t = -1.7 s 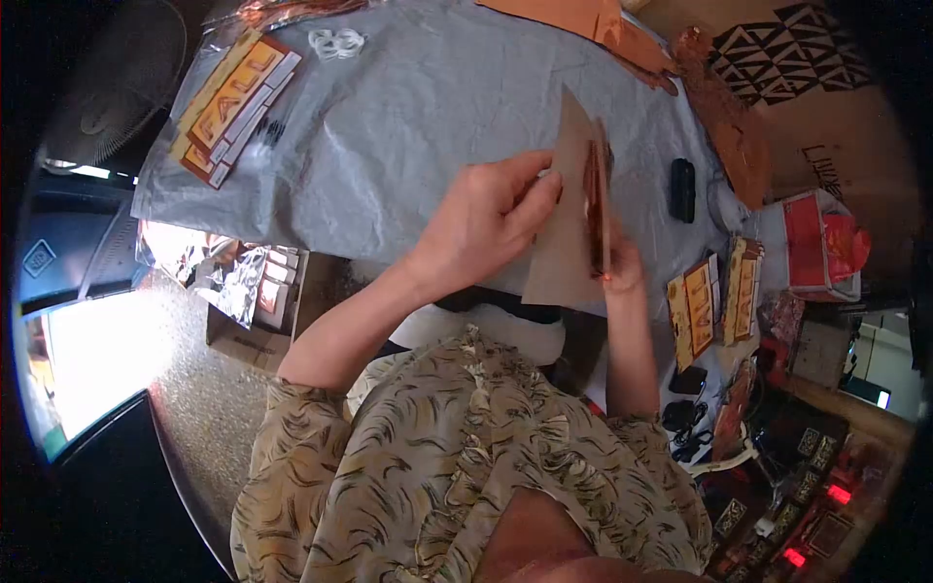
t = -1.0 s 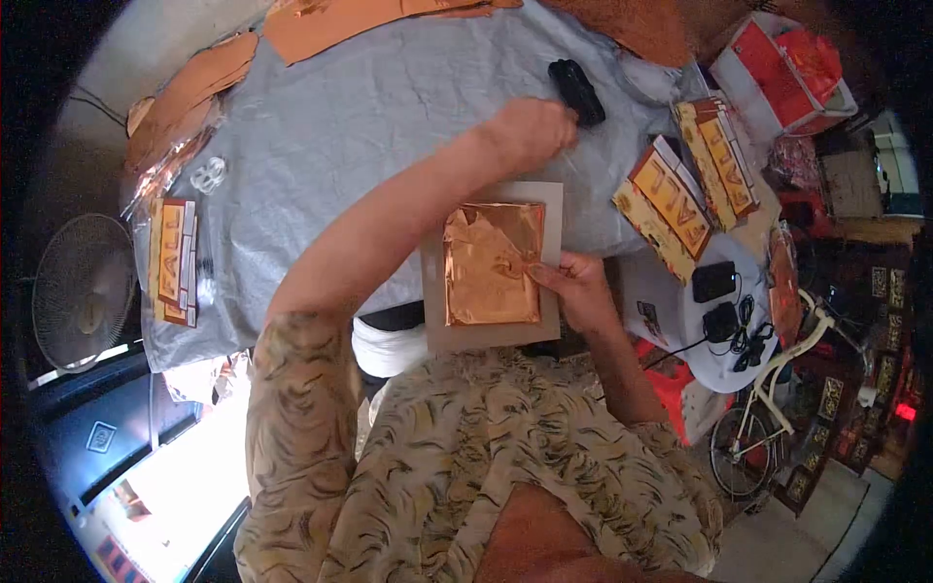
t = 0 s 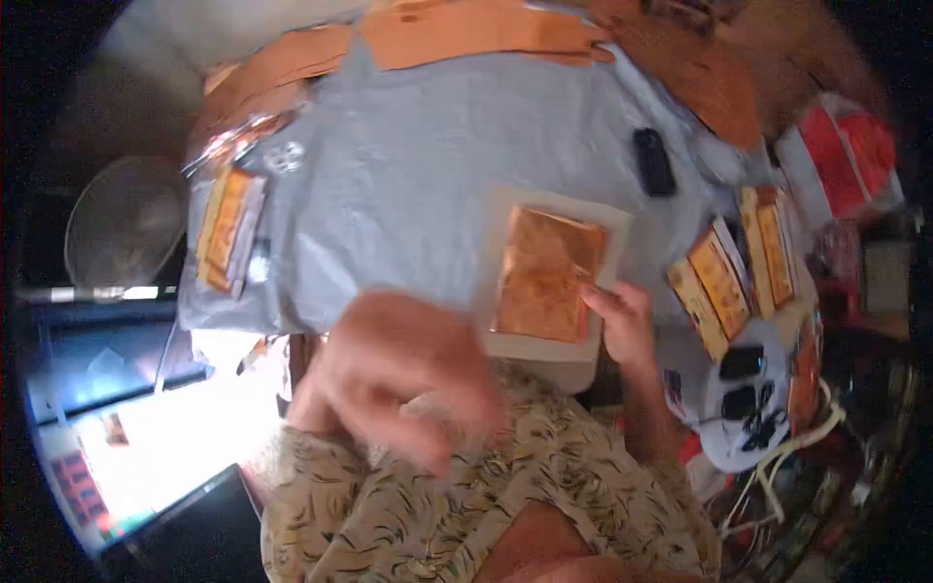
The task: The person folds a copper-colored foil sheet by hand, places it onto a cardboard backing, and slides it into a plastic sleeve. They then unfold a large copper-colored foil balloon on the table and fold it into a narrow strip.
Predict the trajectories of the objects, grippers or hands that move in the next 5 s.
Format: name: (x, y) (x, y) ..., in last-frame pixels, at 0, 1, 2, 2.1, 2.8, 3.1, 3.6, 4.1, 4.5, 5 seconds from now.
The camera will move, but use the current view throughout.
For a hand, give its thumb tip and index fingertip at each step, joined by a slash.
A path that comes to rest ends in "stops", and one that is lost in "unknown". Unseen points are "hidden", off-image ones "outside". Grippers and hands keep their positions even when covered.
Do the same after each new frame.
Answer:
folded copper foil balloon: (550, 275) (420, 206) (443, 225) (443, 226) (504, 224) (570, 229) (581, 248) (535, 263) (533, 263) (530, 236)
cardboard backing card: (550, 277) (417, 211) (438, 230) (439, 230) (499, 229) (565, 230) (577, 248) (534, 267) (532, 267) (528, 242)
clear plastic sleeve with warning text: (262, 255) (262, 255) (262, 255) (258, 243) (229, 260) (391, 250) (400, 198) (396, 201) (393, 201) (407, 209)
left hand: (445, 467)/(477, 425) (244, 316)/(242, 300) (240, 283)/(239, 273) (237, 279)/(236, 268) (202, 235)/(201, 236) (445, 182)/(434, 184) (439, 254)/(425, 232) (433, 249)/(424, 230) (425, 242)/(423, 234) (439, 257)/(430, 256)
right hand: (584, 296)/(577, 283) (448, 207)/(449, 205) (479, 235)/(476, 226) (478, 235)/(474, 226) (540, 242)/(536, 228) (607, 251)/(602, 237) (617, 265)/(610, 252) (573, 272)/(567, 262) (570, 270)/(564, 263) (568, 243)/(561, 237)

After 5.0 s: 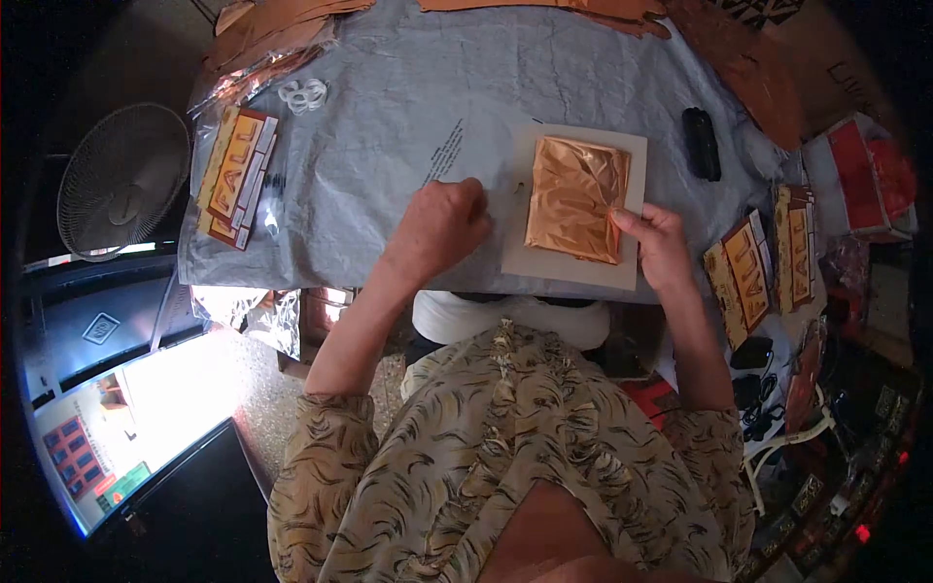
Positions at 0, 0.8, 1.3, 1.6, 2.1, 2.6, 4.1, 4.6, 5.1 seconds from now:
folded copper foil balloon: (577, 200) (582, 199) (581, 195) (575, 188) (559, 177) (547, 181) (503, 180) (484, 170) (487, 171)
cardboard backing card: (574, 206) (577, 204) (579, 200) (573, 193) (558, 183) (546, 185) (500, 187) (483, 176) (484, 178)
clear plastic sleeve with warning text: (445, 157) (462, 158) (458, 159) (451, 160) (435, 161) (429, 162) (420, 182) (427, 176) (427, 178)
left hand: (480, 212)/(471, 210) (501, 218)/(496, 216) (506, 222)/(502, 219) (506, 221)/(501, 218) (498, 216)/(487, 211) (497, 219)/(488, 211) (486, 206)/(466, 140) (485, 194)/(465, 129) (487, 190)/(471, 130)
right hand: (617, 213)/(608, 205) (620, 215)/(613, 206) (618, 209)/(613, 204) (613, 198)/(605, 194) (599, 188)/(592, 181) (586, 191)/(579, 185) (542, 185)/(539, 185) (516, 169)/(514, 170) (521, 163)/(532, 130)

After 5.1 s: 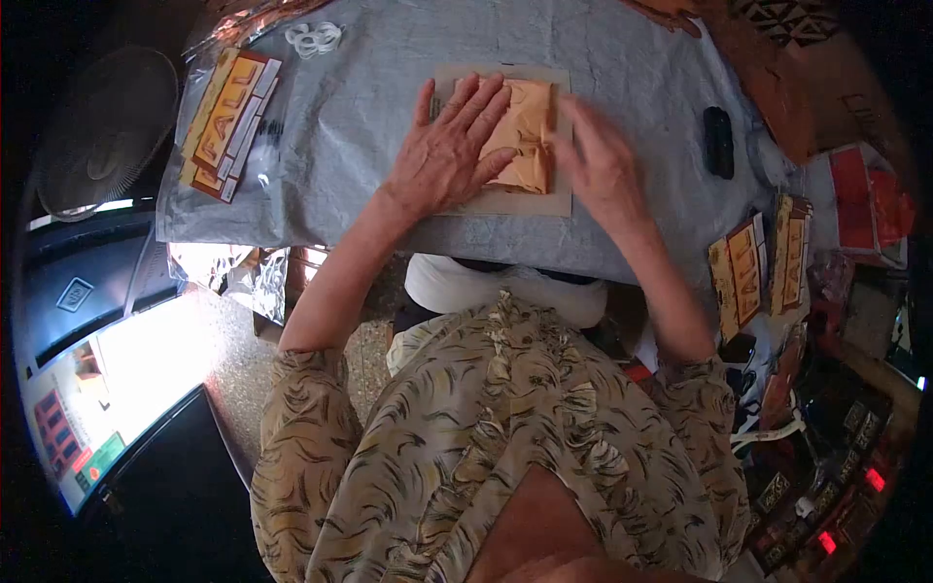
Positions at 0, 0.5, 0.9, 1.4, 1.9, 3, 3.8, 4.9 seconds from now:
folded copper foil balloon: (515, 136) (515, 135) (532, 136) (539, 137) (535, 140) (520, 147) (522, 148) (534, 138)
cardboard backing card: (510, 141) (511, 140) (529, 138) (536, 142) (532, 148) (520, 151) (522, 152) (533, 143)
left hand: (512, 155)/(503, 90) (511, 149)/(513, 90) (533, 148)/(541, 87) (541, 143)/(557, 91) (539, 145)/(553, 97) (544, 163)/(551, 99) (550, 166)/(560, 96) (551, 187)/(564, 100)
right hand: (552, 132)/(566, 101) (532, 166)/(547, 98) (527, 169)/(543, 98) (771, 140)/(767, 143) (779, 155)/(782, 155) (556, 228)/(558, 220) (550, 234)/(552, 226) (665, 216)/(665, 217)

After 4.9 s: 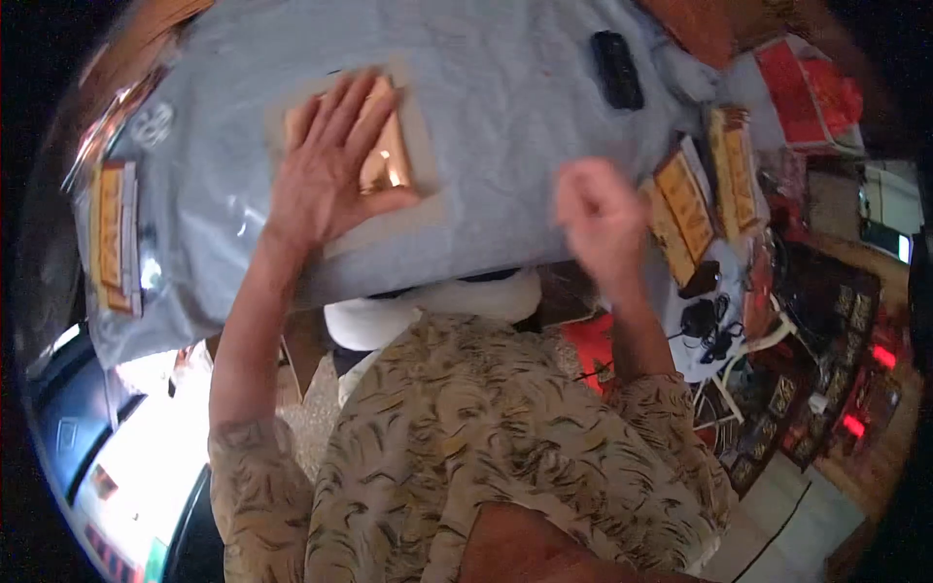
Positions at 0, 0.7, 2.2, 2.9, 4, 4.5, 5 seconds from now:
folded copper foil balloon: (375, 149) hidden (368, 154) (360, 140) (297, 182) (340, 140) (388, 124)
cardboard backing card: (375, 154) hidden (365, 159) (362, 147) (297, 195) (338, 149) (385, 132)
clear plastic sleeve with warning text: (287, 160) (287, 160) (294, 158) (315, 152) (289, 183) (337, 135) (373, 125)
right hand: (563, 181)/(564, 182) (419, 167)/(400, 121) (405, 125)/(413, 129) (408, 132)/(417, 141) (369, 183)/(371, 193) (408, 141)/(405, 149) (441, 119)/(440, 122)

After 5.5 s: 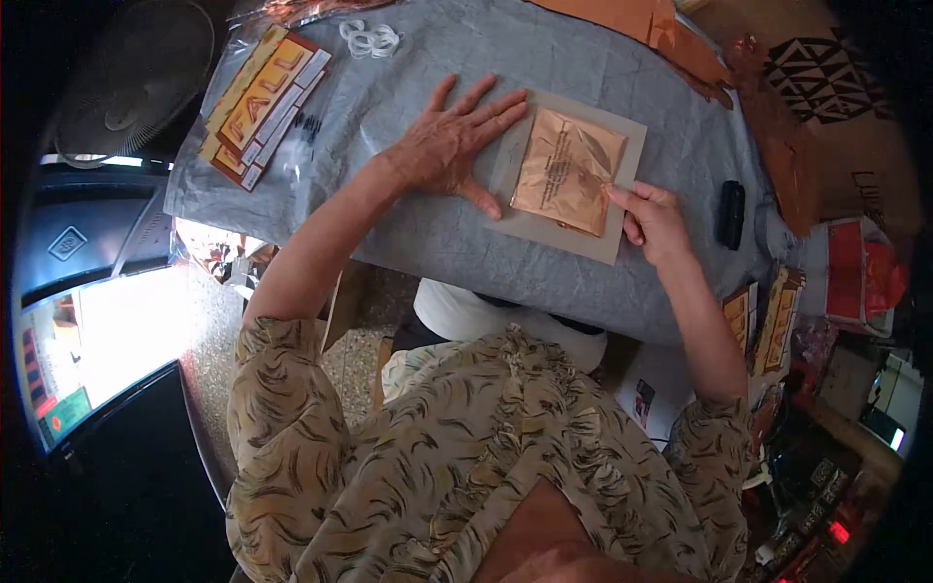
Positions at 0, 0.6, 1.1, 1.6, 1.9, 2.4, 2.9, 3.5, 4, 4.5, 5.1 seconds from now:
folded copper foil balloon: (569, 172) (564, 169) (562, 170) (556, 182) (554, 193) (543, 174) (561, 220) (558, 253) (546, 252) (557, 266) (572, 298)
cardboard backing card: (564, 176) (561, 173) (561, 175) (561, 183) (561, 192) (549, 171) (564, 209) (558, 240) (548, 241) (556, 252) (568, 283)
clear plastic sleeve with warning text: (557, 166) (558, 166) (558, 169) (556, 181) (558, 191) (545, 171) (568, 206) (559, 242) (549, 241) (557, 253) (568, 286)
right hand: (610, 188)/(612, 200) (604, 186)/(601, 190) (610, 187)/(608, 192) (615, 201)/(610, 197) (605, 218)/(606, 211) (676, 180)/(672, 167) (657, 190)/(637, 195) (651, 203)/(630, 198) (648, 197)/(624, 192) (658, 205)/(666, 190) (615, 234)/(621, 226)

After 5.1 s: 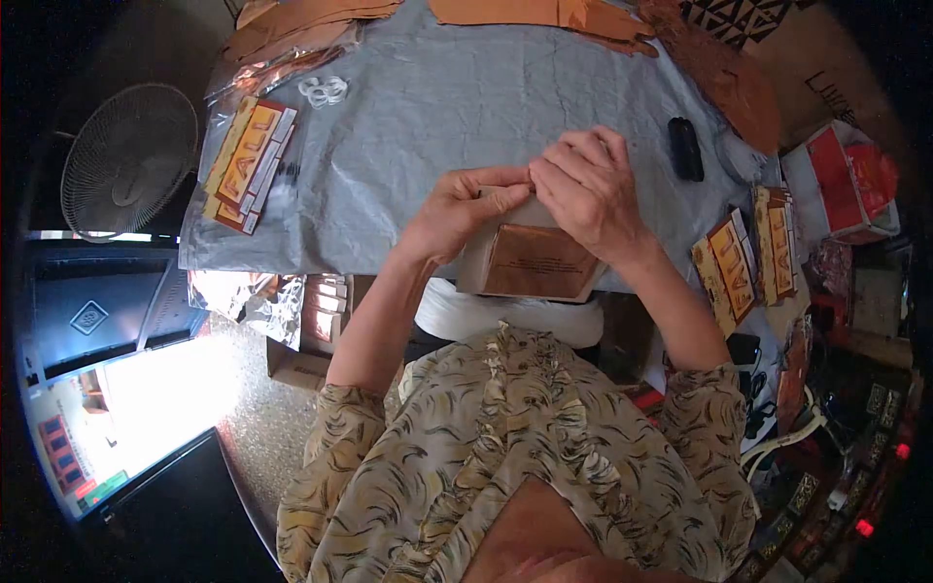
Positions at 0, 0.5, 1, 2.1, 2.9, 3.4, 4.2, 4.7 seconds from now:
folded copper foil balloon: (541, 259) (539, 253) (510, 201) stops
cardboard backing card: (532, 246) (536, 239) (509, 193) (509, 193) (504, 195) stops
clear plastic sleeve with warning text: (532, 248) (536, 239) (509, 193) (509, 193) (503, 194) (503, 194) (497, 196) (508, 197)
clear adhesive liner strip: (531, 184) (625, 151) hidden hidden hidden hidden hidden hidden
left hand: (521, 187)/(538, 179) (493, 166)/(511, 162) (460, 123)/(460, 110) (436, 172)/(443, 140) (461, 182)/(472, 150) (454, 146)/(458, 125) (434, 182)/(461, 149) (438, 175)/(453, 149)
right hand: (544, 178)/(542, 167) (671, 132)/(661, 133) (625, 341)/(634, 326) (654, 348)/(663, 339) (552, 167)/(550, 156) (559, 149)/(546, 106) (511, 173)/(507, 131) (543, 178)/(566, 134)

